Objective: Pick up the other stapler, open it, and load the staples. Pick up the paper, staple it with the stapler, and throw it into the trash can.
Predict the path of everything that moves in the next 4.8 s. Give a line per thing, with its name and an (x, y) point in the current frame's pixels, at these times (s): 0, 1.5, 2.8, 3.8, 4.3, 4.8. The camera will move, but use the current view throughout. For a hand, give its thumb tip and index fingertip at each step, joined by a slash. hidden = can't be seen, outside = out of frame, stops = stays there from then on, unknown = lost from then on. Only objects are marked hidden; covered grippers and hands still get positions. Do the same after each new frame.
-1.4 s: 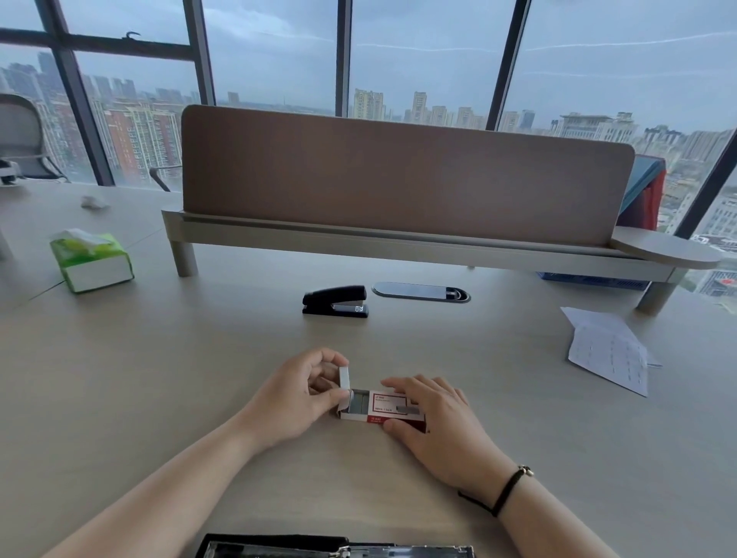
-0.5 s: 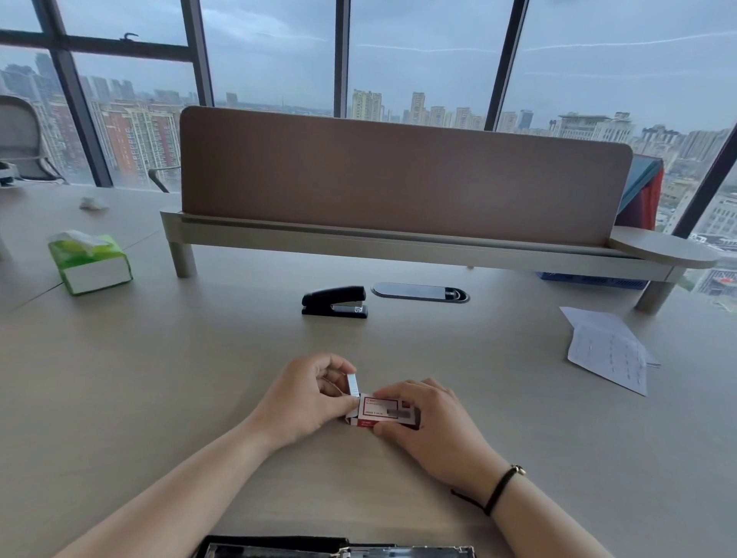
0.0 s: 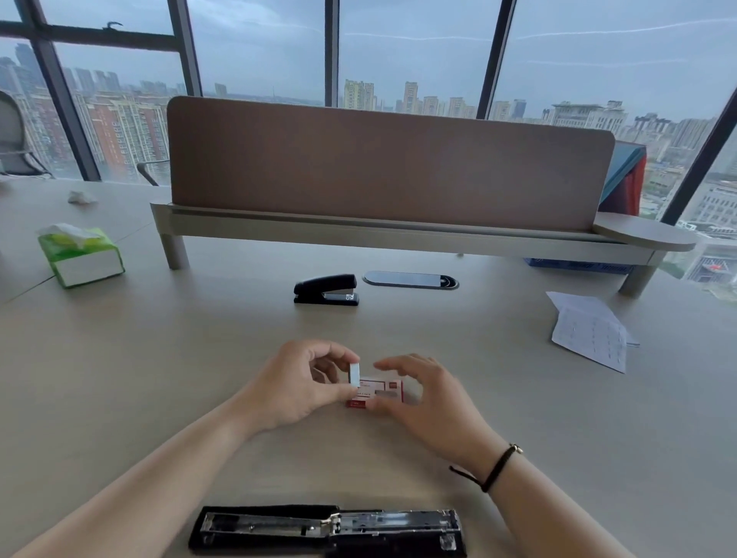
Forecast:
black stapler: (329, 530) (359, 524) (376, 526) (404, 531) (405, 534) (407, 526)
strip of staples: (355, 374) (429, 527) hidden hidden hidden hidden
left hand: (359, 395)/(358, 368) (421, 540)/(420, 537) (333, 556)/(327, 478) (413, 545)/(421, 506) (409, 532)/(416, 500) (496, 371)/(495, 375)
right hand: (366, 398)/(373, 368) (437, 543)/(436, 531) (424, 552)/(433, 546) (446, 499)/(442, 508) (451, 491)/(445, 513) (517, 381)/(515, 379)

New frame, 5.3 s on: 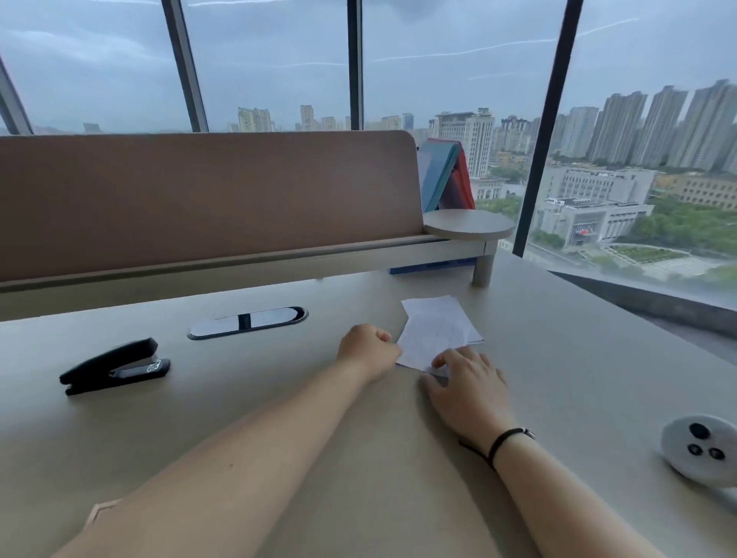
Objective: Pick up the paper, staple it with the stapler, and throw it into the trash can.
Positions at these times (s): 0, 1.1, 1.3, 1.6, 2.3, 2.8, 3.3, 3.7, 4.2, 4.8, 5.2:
white paper with rows of staples: (432, 343) (413, 333) (368, 361) (273, 484) outside outside outside outside outside outside (225, 496)
left hand: (394, 352)/(393, 347) (389, 344)/(381, 346) (340, 378)/(333, 383) (217, 514)/(210, 523) outside outside outside outside outside outside outside
right hand: (428, 372)/(435, 365) (426, 346)/(439, 337) (395, 365)/(401, 349) (321, 454)/(310, 461) outside outside/(289, 546) outside outside outside outside (146, 504)/(121, 532)

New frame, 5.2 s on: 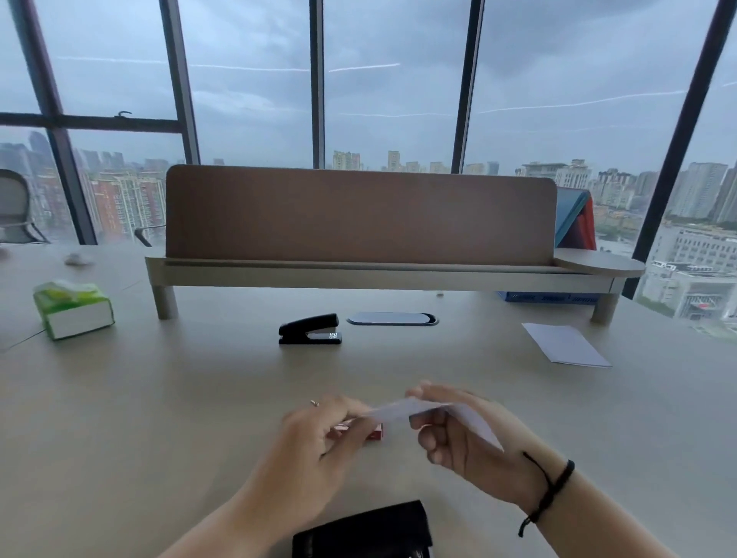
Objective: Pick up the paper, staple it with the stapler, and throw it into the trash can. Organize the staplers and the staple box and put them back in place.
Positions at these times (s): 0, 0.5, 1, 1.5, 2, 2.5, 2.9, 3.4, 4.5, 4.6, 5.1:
black stapler: (363, 534) (363, 534) (363, 534) (363, 534) hidden hidden hidden hidden (364, 536) (366, 532) (344, 508)
white paper with rows of staples: (432, 414) (387, 392) (383, 396) (492, 386) outside outside outside outside hidden hidden hidden
left hand: (373, 420)/(381, 426) (361, 414)/(378, 433) (356, 409)/(373, 436) (490, 382)/(492, 420) outside outside outside outside outside/(351, 520) outside/(356, 516) (342, 517)/(345, 485)
right hand: (414, 389)/(398, 403) (415, 415)/(424, 434) (410, 420)/(418, 440) (563, 438)/(596, 476) unknown

